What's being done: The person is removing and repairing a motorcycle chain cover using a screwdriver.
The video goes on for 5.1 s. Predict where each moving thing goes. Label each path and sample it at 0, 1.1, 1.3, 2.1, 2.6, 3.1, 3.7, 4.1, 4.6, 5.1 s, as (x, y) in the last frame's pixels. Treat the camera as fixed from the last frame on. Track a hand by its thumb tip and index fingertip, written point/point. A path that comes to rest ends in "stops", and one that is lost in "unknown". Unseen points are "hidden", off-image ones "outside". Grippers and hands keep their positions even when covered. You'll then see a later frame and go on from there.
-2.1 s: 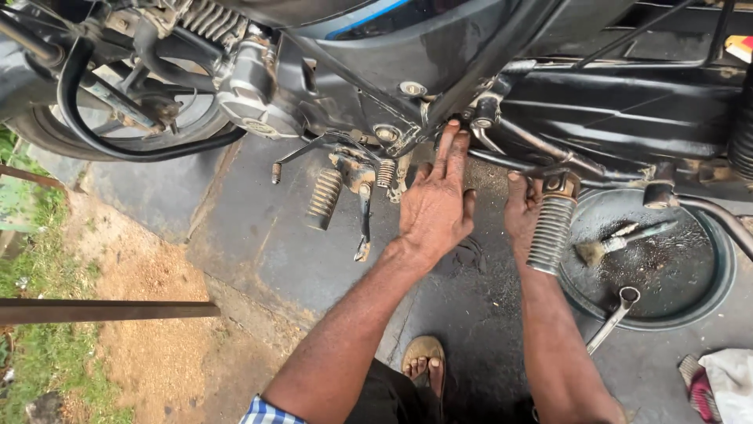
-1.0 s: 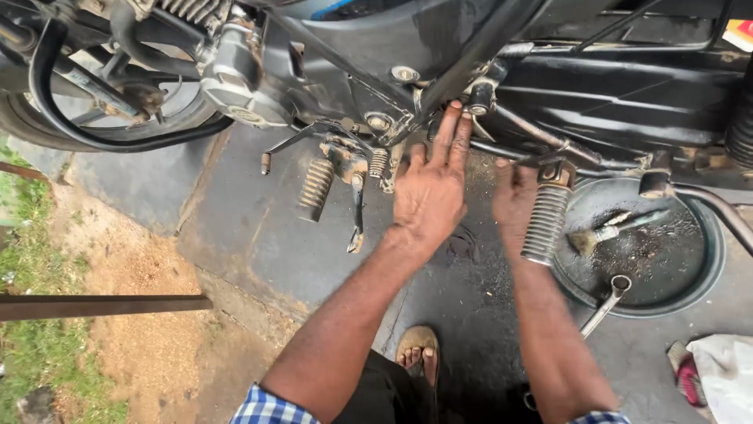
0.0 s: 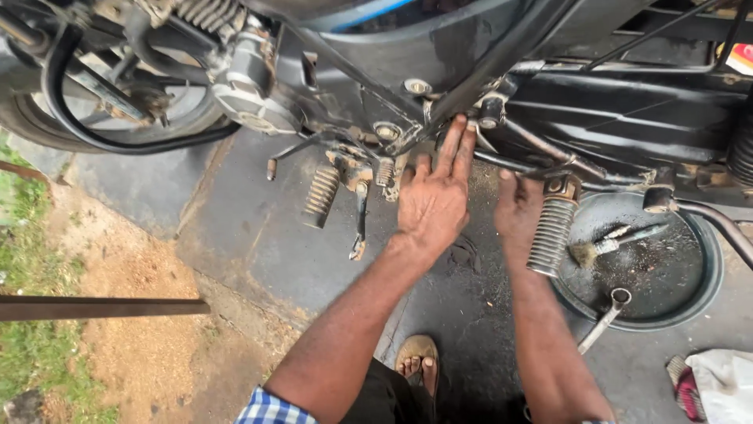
small steel combination spanner: (495, 153) (485, 164) (486, 162) (494, 154) (495, 152) (496, 150) (500, 170) (502, 181) (477, 181) (476, 194)
left hand: (451, 195)/(462, 123) (450, 189)/(462, 128) (453, 181)/(461, 129) (450, 190)/(463, 127) (449, 188)/(455, 131) (449, 198)/(455, 128) (452, 185)/(458, 129) (446, 190)/(444, 160) (459, 163)/(456, 155) (467, 171)/(466, 165)
right hand: (502, 174)/(512, 170) (491, 177)/(490, 198) (466, 179)/(453, 185) (505, 177)/(513, 175) (425, 188)/(428, 174) (508, 176)/(522, 175) (475, 178)/(474, 178) (510, 197)/(508, 215) (480, 197)/(483, 219) (475, 203)/(475, 218)

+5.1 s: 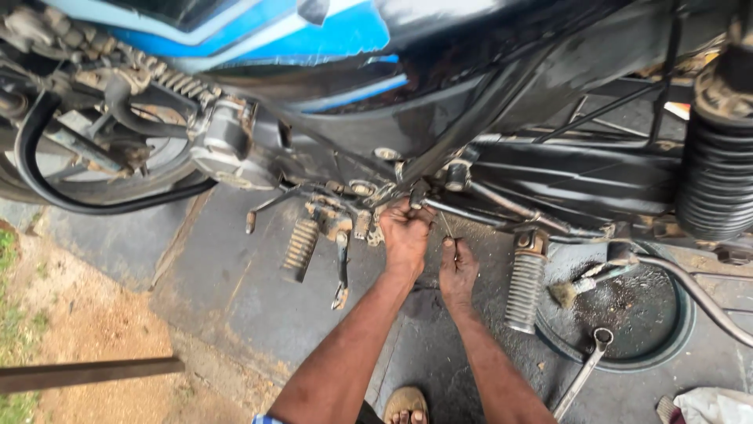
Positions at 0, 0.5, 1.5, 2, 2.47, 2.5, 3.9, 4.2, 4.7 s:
small steel combination spanner: (447, 228) (445, 226) (442, 221) (471, 224) (479, 227) (478, 227) (462, 225) (422, 233) (477, 269)
left hand: (434, 208)/(433, 202) (410, 205)/(415, 205) (425, 210)/(429, 215) (427, 203)/(430, 196) (432, 201)/(435, 198) (432, 202)/(434, 199) (418, 212)/(419, 199) (414, 214)/(416, 212) (421, 195)/(423, 192)
right hand: (446, 238)/(448, 251) (394, 239)/(394, 230) (448, 229)/(448, 231) (481, 229)/(499, 217) (489, 239)/(508, 223) (489, 239)/(508, 220) (472, 239)/(475, 233) (420, 237)/(412, 240) (526, 233)/(532, 225)

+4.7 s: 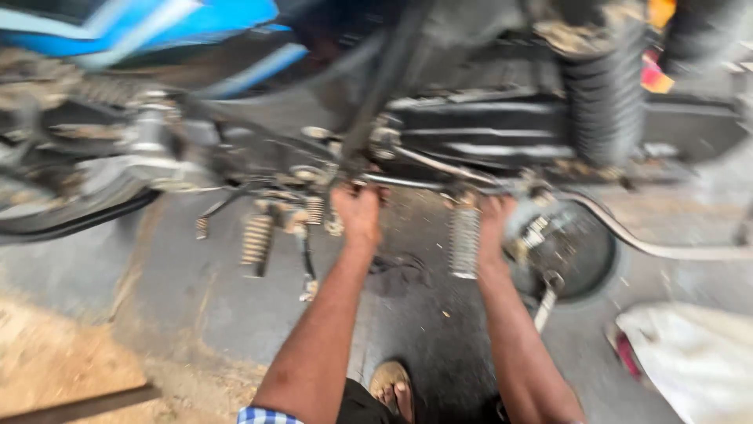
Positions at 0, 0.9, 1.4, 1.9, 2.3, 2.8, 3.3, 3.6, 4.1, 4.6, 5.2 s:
small steel combination spanner: (439, 238) (558, 291) (573, 220) (589, 213) (656, 220) (575, 221) (572, 222) (653, 217) (566, 221) hidden hidden
left hand: (376, 174)/(377, 171) (364, 168)/(371, 173) (364, 180)/(375, 177) (369, 170)/(382, 175) (366, 175)/(376, 177) (364, 178)/(377, 180) (363, 175)/(371, 174) (342, 176)/(365, 180) (370, 179)/(376, 182) stops
right hand: (478, 197)/(483, 189) (563, 281)/(556, 281) (611, 200)/(596, 200) (619, 204)/(602, 201) (627, 206)/(631, 204) (611, 208)/(592, 209) (606, 207)/(586, 210) (634, 208)/(634, 207) (602, 204)/(589, 208) (638, 211)/(625, 228) (628, 216)/(626, 218)

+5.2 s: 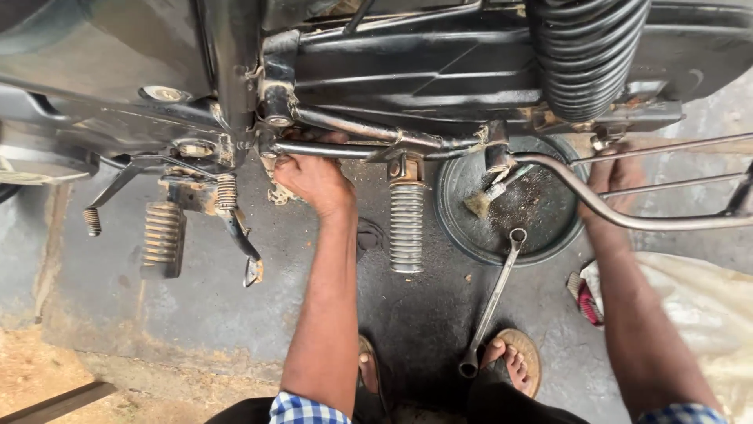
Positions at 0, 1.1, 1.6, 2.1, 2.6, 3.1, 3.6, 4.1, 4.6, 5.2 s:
small steel combination spanner: hidden (651, 145) (553, 186) (573, 169) (578, 165) (591, 150) (602, 151) (596, 149) (583, 218) (572, 281)
left hand: (293, 131)/(310, 127) (290, 138)/(306, 137) (294, 130)/(300, 135) (289, 132)/(290, 128) (292, 145)/(302, 147) (299, 130)/(299, 128) (292, 145)/(303, 152) (288, 132)/(296, 133) (281, 135)/(298, 152) (301, 145)/(306, 143)
right hand: (601, 153)/(598, 155) (591, 164)/(586, 165) (580, 144)/(579, 152) (595, 133)/(591, 134) (583, 135)/(590, 139) (579, 134)/(577, 138) (586, 135)/(596, 136) (577, 133)/(574, 134) (583, 146)/(595, 146) (561, 254)/(565, 252)

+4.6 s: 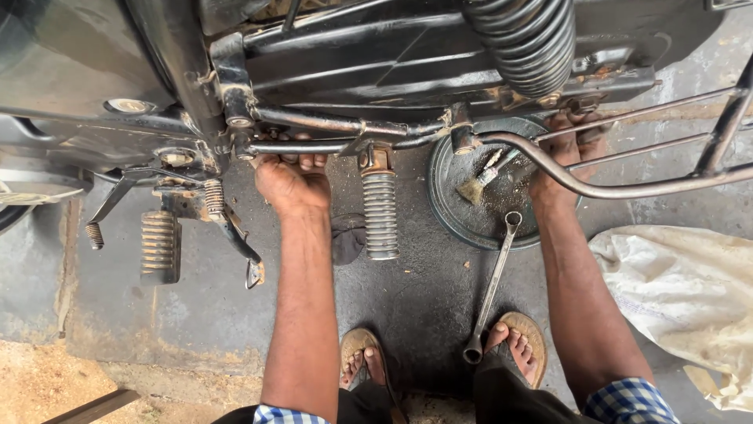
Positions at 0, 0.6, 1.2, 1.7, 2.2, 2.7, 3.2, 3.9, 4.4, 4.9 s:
small steel combination spanner: (574, 194) (571, 258) (565, 286) (528, 243) (395, 179) (327, 146) (344, 134) (365, 119) (342, 133) (348, 123)
left hand: (264, 136)/(281, 152) (283, 144)/(288, 142) (499, 219)/(484, 208) (490, 267)/(477, 258) (306, 185)/(276, 148) (306, 166)/(269, 114) (290, 177)/(260, 121) (307, 191)/(262, 121) (312, 197)/(264, 126) (302, 181)/(247, 125)
right hand: (565, 121)/(577, 120) (558, 233)/(562, 230) (552, 257)/(556, 254) (538, 260)/(523, 261) (435, 194)/(430, 193) (316, 152)/(308, 146) (306, 160)/(299, 160) (421, 125)/(408, 140) (373, 158)/(373, 153) (315, 170)/(306, 165)

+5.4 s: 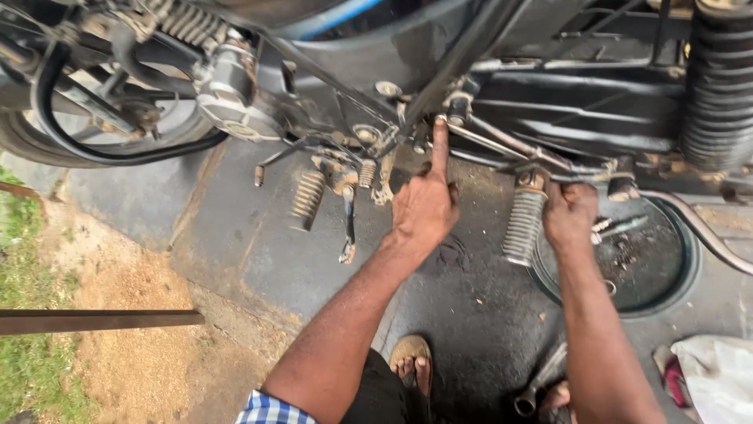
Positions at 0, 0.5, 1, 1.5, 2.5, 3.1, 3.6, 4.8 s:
small steel combination spanner: (494, 146) (455, 159) (479, 155) (503, 151) (469, 151) (454, 164) (492, 154) (463, 157)
left hand: (448, 196)/(427, 129) (438, 202)/(430, 129) (444, 190)/(434, 129) (449, 206)/(435, 132) (442, 197)/(428, 125) (435, 195)/(432, 128) (439, 199)/(433, 125) (429, 200)/(428, 130)
right hand: (550, 185)/(548, 202) (468, 194)/(467, 185) (452, 190)/(449, 180) (544, 185)/(534, 185) (498, 193)/(501, 187) (456, 192)/(452, 188) (524, 194)/(524, 187) (480, 194)/(482, 183)

